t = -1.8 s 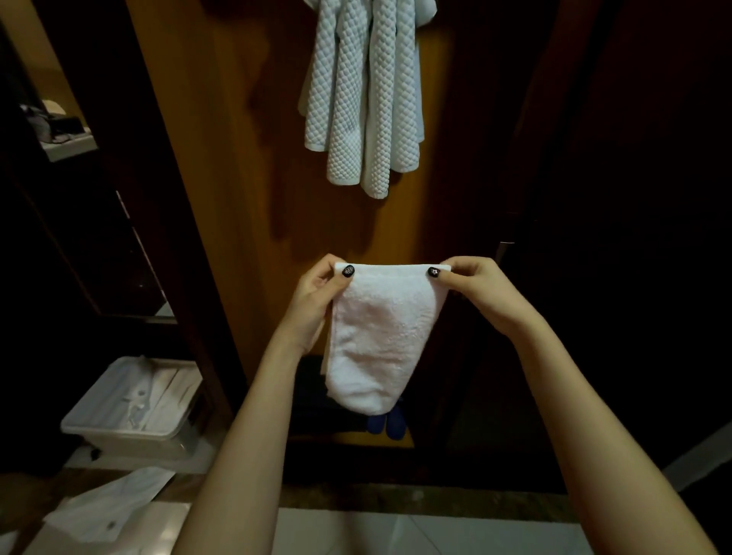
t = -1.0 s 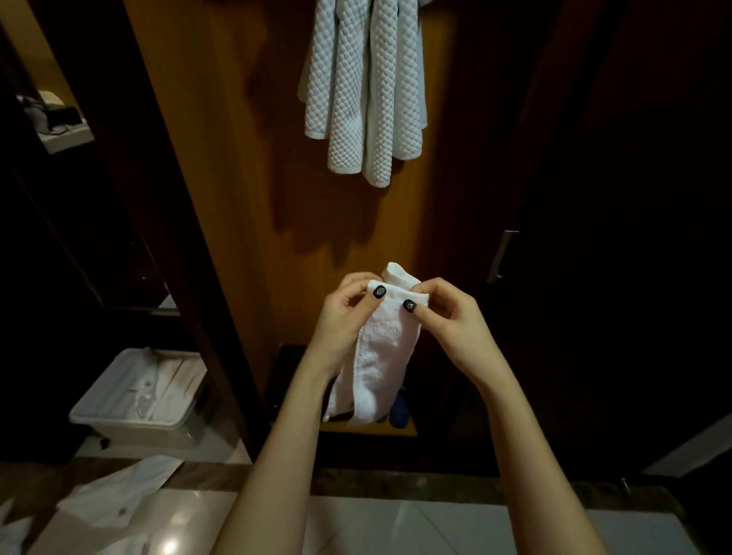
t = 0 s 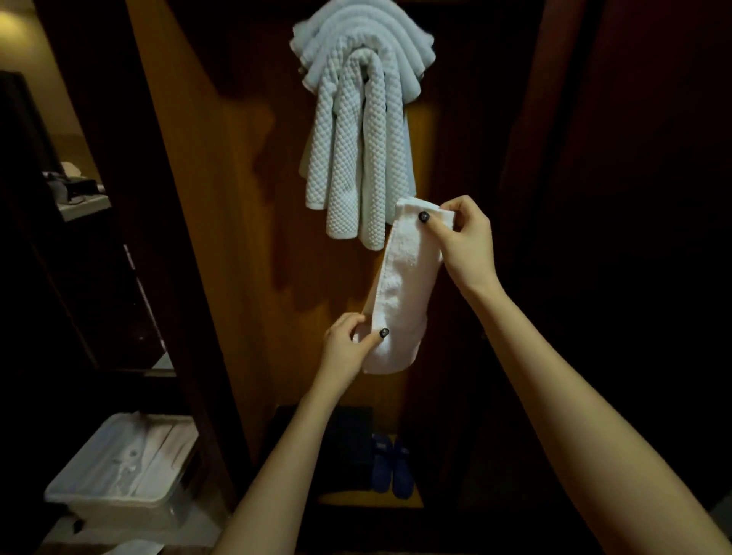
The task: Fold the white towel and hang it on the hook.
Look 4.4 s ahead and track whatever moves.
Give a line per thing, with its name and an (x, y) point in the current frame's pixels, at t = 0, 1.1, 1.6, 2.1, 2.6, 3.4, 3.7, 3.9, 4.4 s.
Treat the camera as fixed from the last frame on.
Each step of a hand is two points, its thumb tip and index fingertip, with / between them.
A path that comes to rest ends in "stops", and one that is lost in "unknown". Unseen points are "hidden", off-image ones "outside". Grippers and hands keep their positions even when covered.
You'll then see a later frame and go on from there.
small white towel: (403, 288) (399, 265) (418, 271) (447, 280) (433, 272) (394, 197) (364, 117) (354, 61) outside
left hand: (380, 329)/(369, 321) (342, 300)/(342, 308) (384, 341)/(387, 343) (420, 357)/(427, 356) (391, 334)/(383, 344) (324, 227)/(322, 217) (291, 135)/(296, 122) (280, 76)/(287, 62) outside
right hand: (426, 213)/(436, 220) (460, 185)/(466, 191) (443, 177)/(443, 182) (454, 178)/(457, 183) (473, 185)/(481, 191) (476, 173)/(465, 159) (455, 117)/(445, 103) (446, 65)/(443, 47) outside

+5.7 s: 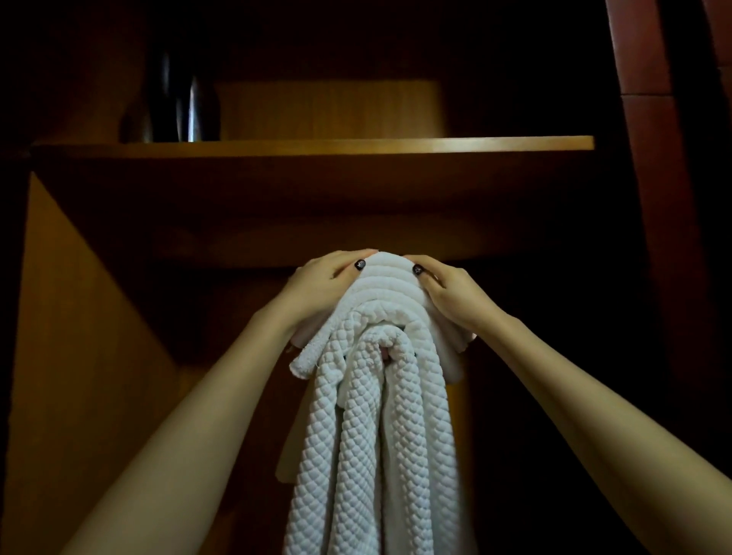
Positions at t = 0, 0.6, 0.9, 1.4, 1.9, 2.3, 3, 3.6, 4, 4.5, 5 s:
small white towel: (388, 260) (386, 259) (408, 276) hidden hidden hidden hidden hidden hidden hidden hidden
left hand: (362, 259)/(374, 247) (324, 312)/(321, 260) outside/(275, 480) unknown
right hand: (417, 268)/(399, 257) (422, 318)/(410, 276) outside/(373, 475) unknown

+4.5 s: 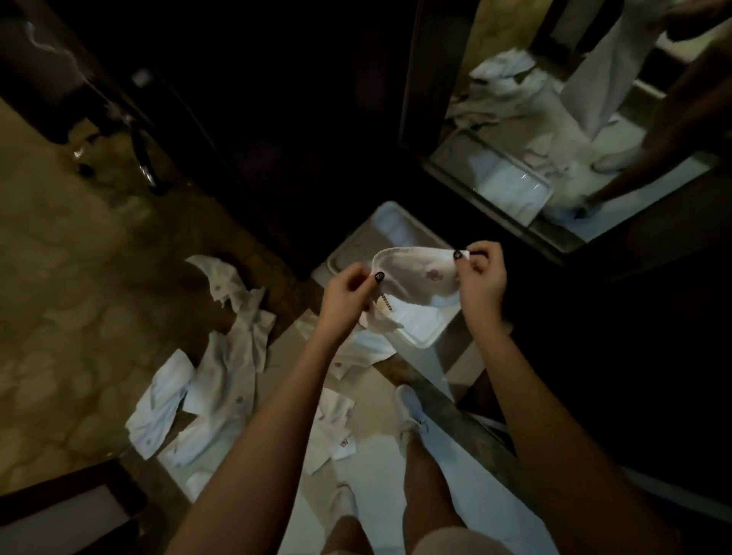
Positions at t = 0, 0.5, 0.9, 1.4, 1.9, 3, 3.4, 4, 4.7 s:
small white towel with tag: (416, 284) (417, 406) outside outside outside outside outside outside outside
left hand: (377, 277)/(372, 291) (384, 434)/(361, 456) outside unknown
right hand: (460, 256)/(462, 251) (507, 538)/(476, 552) outside unknown

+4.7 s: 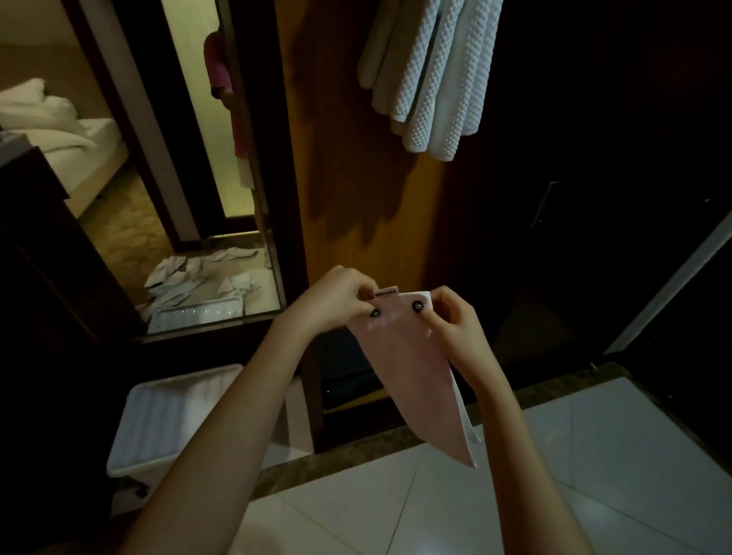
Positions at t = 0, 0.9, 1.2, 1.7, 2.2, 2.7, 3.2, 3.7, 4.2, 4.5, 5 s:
small white towel with tag: (417, 368) (387, 348) (385, 345) (372, 336) (376, 335) (371, 320) (377, 308) (374, 279) (374, 275) (372, 285) (359, 263)
left hand: (377, 306)/(385, 308) (389, 294)/(378, 288) (386, 291)/(373, 281) (377, 280)/(372, 248) (358, 266)/(359, 262) (353, 260)/(352, 254) (364, 253)/(362, 199) (363, 230)/(369, 207) (362, 232)/(361, 207) (363, 238)/(358, 202) (344, 217)/(322, 181)
right hand: (414, 302)/(414, 311) (405, 291)/(403, 294) (393, 276)/(389, 269) (380, 281)/(374, 273) (377, 269)/(371, 267) (373, 262)/(375, 264) (388, 241)/(395, 246) (394, 251)/(398, 244) (389, 254)/(392, 267) (383, 253)/(384, 250) (382, 292)/(387, 295)

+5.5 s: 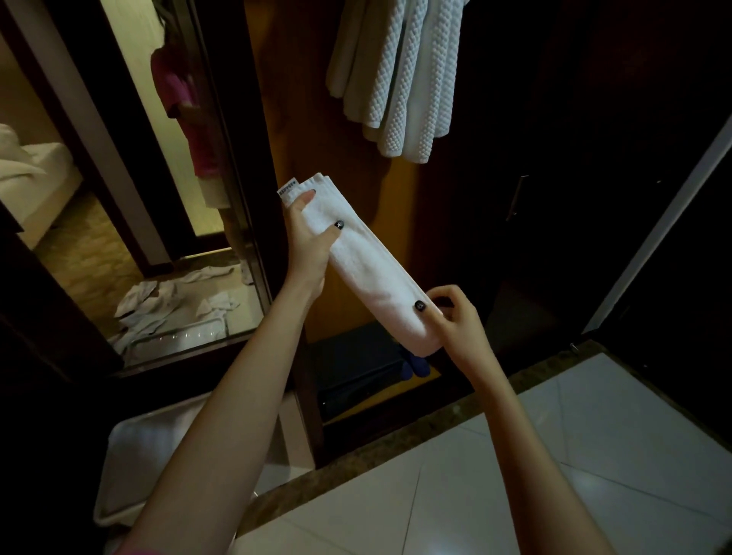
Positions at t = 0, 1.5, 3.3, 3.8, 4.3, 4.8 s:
small white towel with tag: (366, 266) (444, 212) outside outside hidden hidden
left hand: (340, 223)/(312, 192) (371, 198)/(381, 181) unknown
right hand: (416, 302)/(420, 299) (520, 224)/(517, 207) outside outside outside outside

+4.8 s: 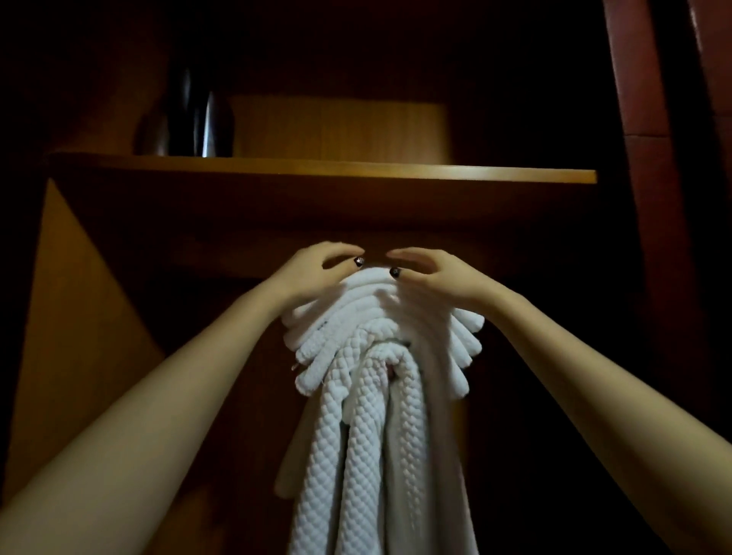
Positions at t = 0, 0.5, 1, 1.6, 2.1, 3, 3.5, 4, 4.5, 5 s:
left hand: (359, 262)/(365, 253) outside/(193, 508) unknown
right hand: (391, 273)/(386, 256) outside/(269, 504) unknown

